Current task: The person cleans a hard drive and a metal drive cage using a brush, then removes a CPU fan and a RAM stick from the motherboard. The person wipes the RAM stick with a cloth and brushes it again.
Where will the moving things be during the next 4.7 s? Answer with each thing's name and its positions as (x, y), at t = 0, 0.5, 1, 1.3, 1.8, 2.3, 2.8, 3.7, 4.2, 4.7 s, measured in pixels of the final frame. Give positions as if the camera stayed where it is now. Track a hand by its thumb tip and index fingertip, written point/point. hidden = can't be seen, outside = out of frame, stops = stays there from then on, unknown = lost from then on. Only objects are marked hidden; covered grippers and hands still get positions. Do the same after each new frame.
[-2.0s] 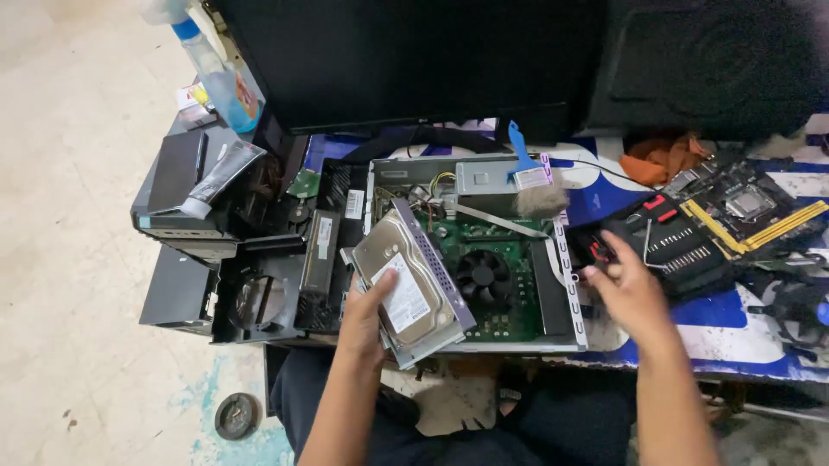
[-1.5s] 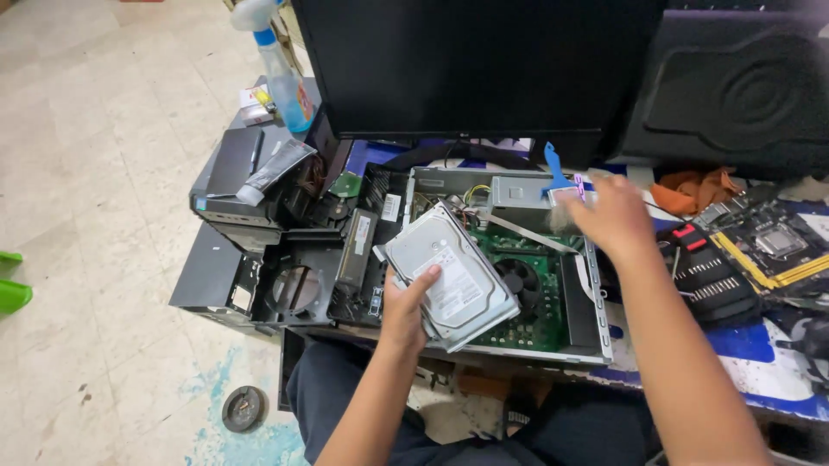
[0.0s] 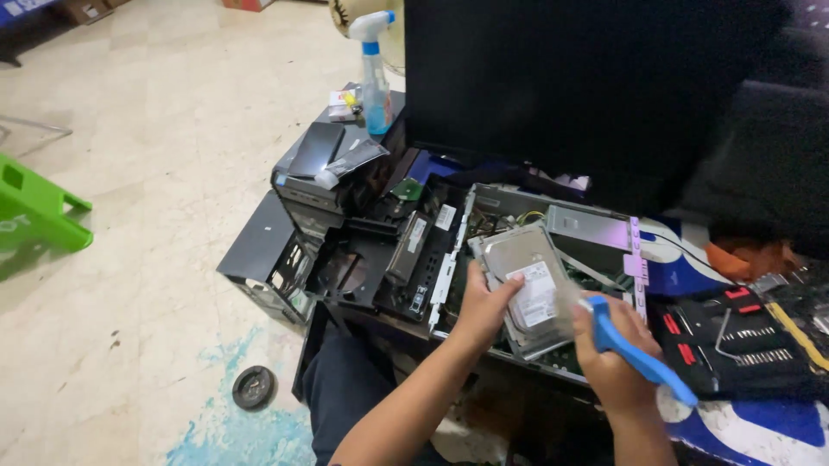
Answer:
hard drive in metal drive cage: (527, 287) (373, 268) (357, 275) (365, 264) (395, 246) (454, 219) (486, 258) (548, 365) (576, 383) (571, 287)
blue-handled paintbrush: (606, 331) (456, 256) (439, 260) (442, 263) (477, 261) (553, 234) (597, 310) (644, 383) outside outside
left hand: (519, 276)/(500, 258) (360, 258)/(345, 249) (341, 276)/(328, 269) (348, 265)/(334, 257) (381, 237)/(364, 232) (436, 208)/(418, 202) (469, 250)/(454, 240) (556, 353)/(498, 315) (579, 385)/(532, 332) (551, 285)/(540, 253)
right hand: (581, 310)/(585, 297) (412, 270)/(415, 254) (409, 270)/(412, 264) (410, 269)/(409, 257) (435, 280)/(438, 266) (515, 234)/(511, 224) (546, 299)/(540, 288) (598, 380)/(620, 363) outside (783, 422)/(767, 378)

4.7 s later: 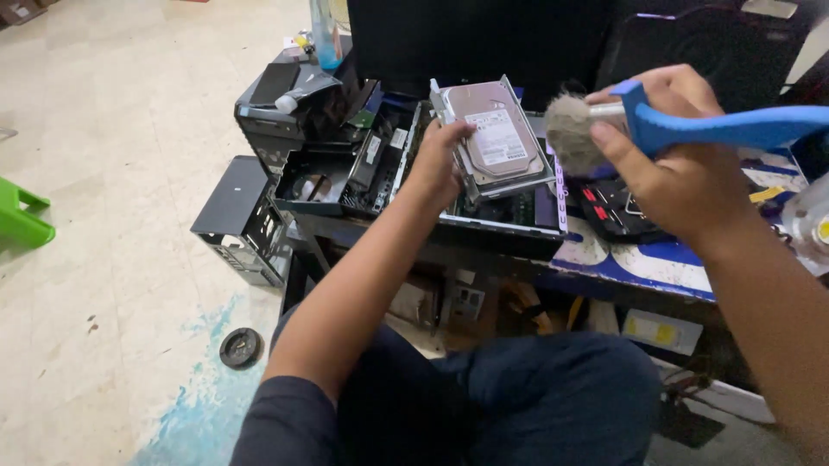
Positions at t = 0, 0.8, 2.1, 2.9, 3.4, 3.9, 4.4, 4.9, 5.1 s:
hard drive in metal drive cage: (490, 135) (467, 166) (451, 158) (438, 143) (440, 153) (436, 145) (453, 150) (447, 154) (452, 166)
blue-handled paintbrush: (650, 124) (551, 168) (519, 181) (544, 168) (563, 176) (544, 56) (543, 101) (555, 158) (543, 164)
left hand: (471, 128)/(465, 116) (463, 156)/(452, 153) (445, 150)/(431, 147) (430, 140)/(405, 139) (432, 144)/(396, 169) (425, 141)/(404, 142) (444, 150)/(429, 145) (446, 150)/(429, 144) (445, 160)/(435, 155)
right hand: (604, 127)/(597, 108) (523, 170)/(540, 158) (495, 193)/(497, 180) (522, 168)/(530, 165) (539, 172)/(553, 169) (535, 63)/(548, 56) (520, 101)/(542, 103) (527, 160)/(548, 150) (536, 162)/(531, 155)

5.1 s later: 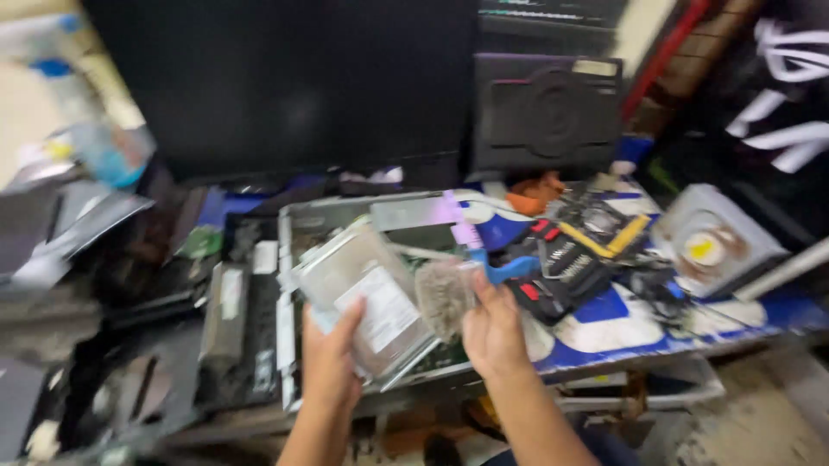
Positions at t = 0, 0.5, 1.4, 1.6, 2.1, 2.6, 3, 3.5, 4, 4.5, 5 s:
hard drive in metal drive cage: (367, 303) (372, 293) (308, 327) (320, 335) (319, 345) (316, 340) (322, 344) (321, 350) (325, 352) (292, 324) (276, 299)
blue-handled paintbrush: (482, 274) (462, 307) (475, 312) (444, 301) (394, 299) (393, 287) (414, 293) (441, 276) (442, 302) (511, 274) (414, 235)
left hand: (357, 303)/(337, 290) (347, 279)/(356, 268) (209, 354)/(315, 271) (266, 334)/(330, 280) (264, 337)/(311, 293) (261, 329)/(308, 282) (255, 330)/(319, 286) (270, 352)/(321, 300) (315, 399)/(323, 287) (333, 370)/(223, 281) (312, 334)/(220, 265)
right hand: (475, 276)/(462, 264) (447, 311)/(433, 288) (451, 317)/(453, 305) (419, 312)/(427, 300) (366, 319)/(370, 308) (362, 299)/(373, 293) (406, 324)/(395, 309) (418, 291)/(420, 278) (404, 310)/(408, 302) (468, 274)/(475, 263) (390, 276)/(395, 240)

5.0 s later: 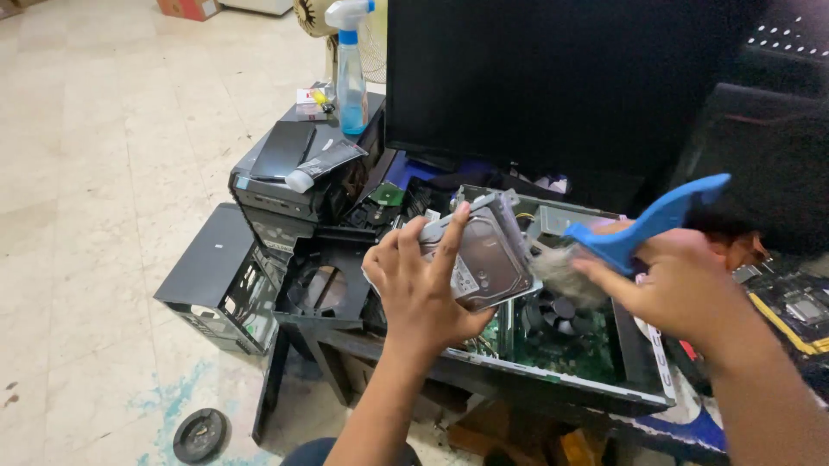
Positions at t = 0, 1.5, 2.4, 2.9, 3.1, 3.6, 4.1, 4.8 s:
hard drive in metal drive cage: (482, 254) (451, 252) (480, 257) (510, 286) (531, 283) (518, 276) (515, 275) (515, 285)
blue-handled paintbrush: (615, 242) (607, 273) (571, 306) (609, 268) (631, 254) (629, 273) (686, 348) (656, 345)
left hand: (492, 294)/(460, 211) (474, 280)/(432, 210) (502, 308)/(437, 223) (497, 300)/(464, 229) (499, 293)/(479, 217) (500, 276)/(487, 261) (499, 267)/(455, 254) (501, 274)/(491, 258)
right hand: (580, 270)/(588, 241) (567, 272)/(580, 269) (533, 307)/(530, 266) (562, 250)/(565, 260) (586, 241)/(591, 243) (641, 247)/(609, 227) (740, 360)/(684, 302) (663, 337)/(639, 301)

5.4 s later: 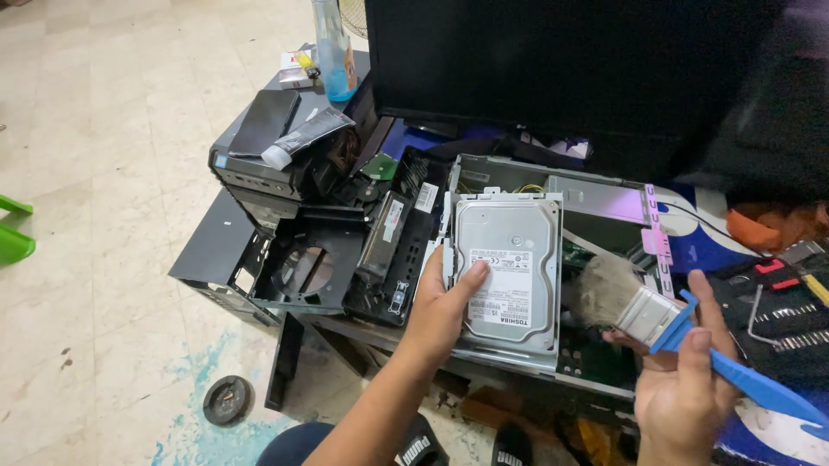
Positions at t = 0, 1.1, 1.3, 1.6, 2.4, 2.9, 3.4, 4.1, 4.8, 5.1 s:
hard drive in metal drive cage: (505, 276) (512, 272) (512, 276) (505, 279) (539, 267) (475, 277) (462, 265) (485, 273) (492, 282) (492, 291)
blue-handled paintbrush: (677, 329) (656, 324) (669, 326) (601, 335) (615, 355) (571, 352) (658, 344) (654, 340) (579, 229) (666, 275)
left hand: (481, 263)/(474, 240) (493, 274)/(480, 253) (487, 277)/(480, 256) (480, 278)/(476, 256) (546, 334)/(441, 237) (533, 344)/(429, 240) (421, 269)/(475, 224) (431, 246)/(524, 251) (434, 247)/(533, 266) (418, 252)/(546, 250)
right hand: (700, 326)/(696, 273) (670, 327)/(663, 283) (689, 321)/(671, 276) (585, 339)/(598, 290) (578, 354)/(633, 343) (569, 362)/(578, 348) (649, 351)/(677, 318) (640, 350)/(656, 314) (576, 250)/(580, 214) (660, 285)/(674, 260)

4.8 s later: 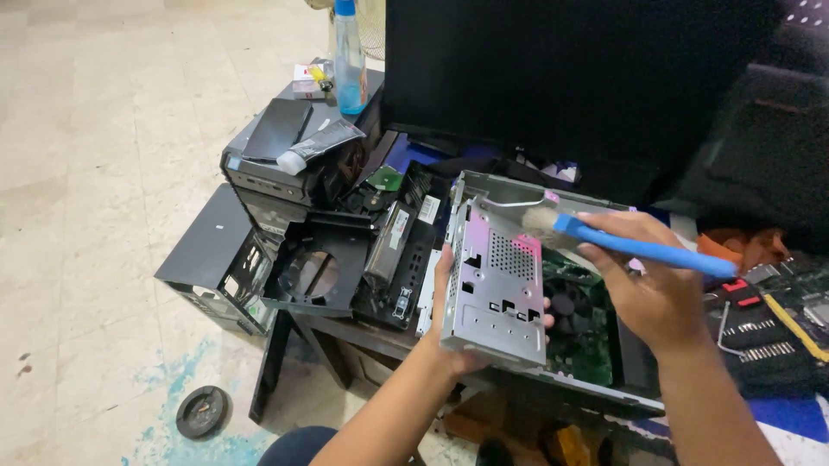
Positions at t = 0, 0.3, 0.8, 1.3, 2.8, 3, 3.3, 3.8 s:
hard drive in metal drive cage: (499, 282) (503, 287) (521, 314) (510, 301) hidden (537, 338) (502, 315) (509, 348)
blue-handled paintbrush: (583, 233) (654, 277) (767, 357) (675, 325) hidden (792, 336) (787, 339) (786, 351)
left hand: (447, 248)/(536, 269) (442, 247)/(549, 254) (462, 261)/(592, 359) (453, 255)/(564, 279) unknown
right hand: (580, 252)/(585, 220) (650, 286)/(661, 264) (772, 370)/(767, 339) (673, 333)/(692, 310) unknown

